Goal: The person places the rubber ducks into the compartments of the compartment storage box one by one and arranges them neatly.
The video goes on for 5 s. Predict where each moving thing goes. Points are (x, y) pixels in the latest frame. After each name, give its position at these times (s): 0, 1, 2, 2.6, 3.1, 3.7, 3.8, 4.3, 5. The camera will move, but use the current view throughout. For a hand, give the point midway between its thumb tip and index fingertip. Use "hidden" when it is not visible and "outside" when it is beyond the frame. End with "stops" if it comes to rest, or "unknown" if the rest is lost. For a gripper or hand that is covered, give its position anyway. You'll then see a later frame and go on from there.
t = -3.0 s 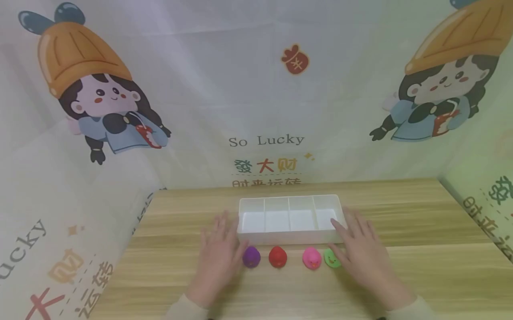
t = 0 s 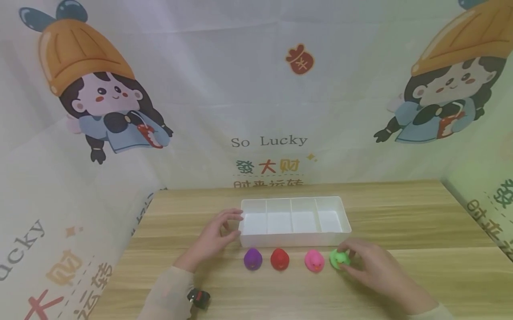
green rubber duck: (339, 259) (331, 249) (306, 233) (294, 230) (284, 226) (276, 223) (274, 223) (266, 220) (259, 219)
right hand: (326, 253) (318, 242) (295, 228) (285, 225) (275, 221) (266, 218) (264, 217) (257, 215) (250, 215)

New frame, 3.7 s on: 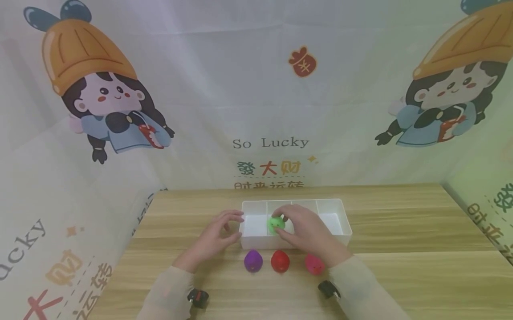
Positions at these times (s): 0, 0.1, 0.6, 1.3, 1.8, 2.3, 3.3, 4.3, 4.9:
green rubber duck: (277, 225) (275, 224) (267, 221) (260, 220) (257, 222) stops
right hand: (267, 219) (265, 219) (258, 216) (251, 216) (248, 217) (247, 218) (247, 219) (244, 218) (250, 218)

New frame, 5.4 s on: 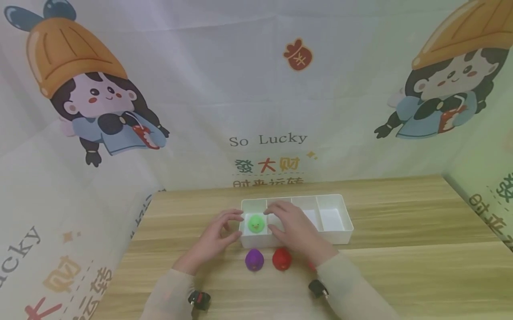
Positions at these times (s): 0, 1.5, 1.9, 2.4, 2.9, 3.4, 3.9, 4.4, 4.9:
right hand: (260, 216) (286, 220) (291, 223) (297, 229) (303, 237) (306, 244) (309, 251) stops

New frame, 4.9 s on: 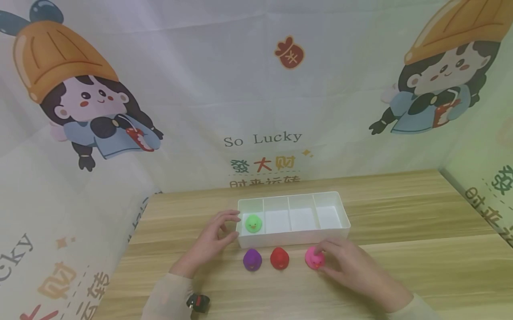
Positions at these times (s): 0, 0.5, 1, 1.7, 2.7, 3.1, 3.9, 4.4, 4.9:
pink rubber duck: (314, 258) (314, 258) (314, 258) (312, 255) (309, 248) (308, 244) (303, 234) (298, 231) (295, 228)
right hand: (305, 254) (305, 253) (304, 253) (301, 249) (299, 244) (298, 241) (294, 231) (289, 227) (286, 223)

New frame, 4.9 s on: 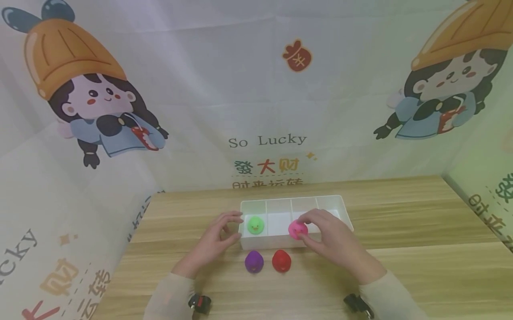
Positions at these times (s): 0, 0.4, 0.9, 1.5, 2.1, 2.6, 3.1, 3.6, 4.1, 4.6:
pink rubber duck: (298, 230) (293, 227) (288, 224) (283, 222) (279, 219) (278, 221) stops
right hand: (289, 225) (284, 223) (280, 219) (274, 218) (269, 216) stops

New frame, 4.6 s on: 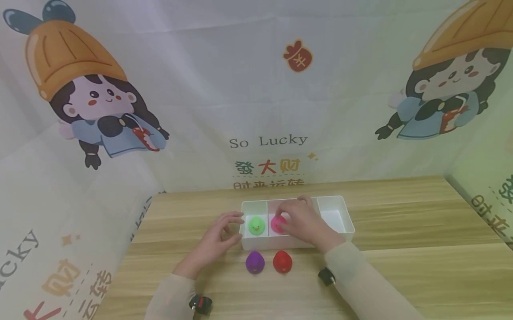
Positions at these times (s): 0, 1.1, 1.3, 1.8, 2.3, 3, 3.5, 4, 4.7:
right hand: (270, 217) (276, 225) (276, 228) (279, 235) (278, 244) (275, 252) (275, 256) stops

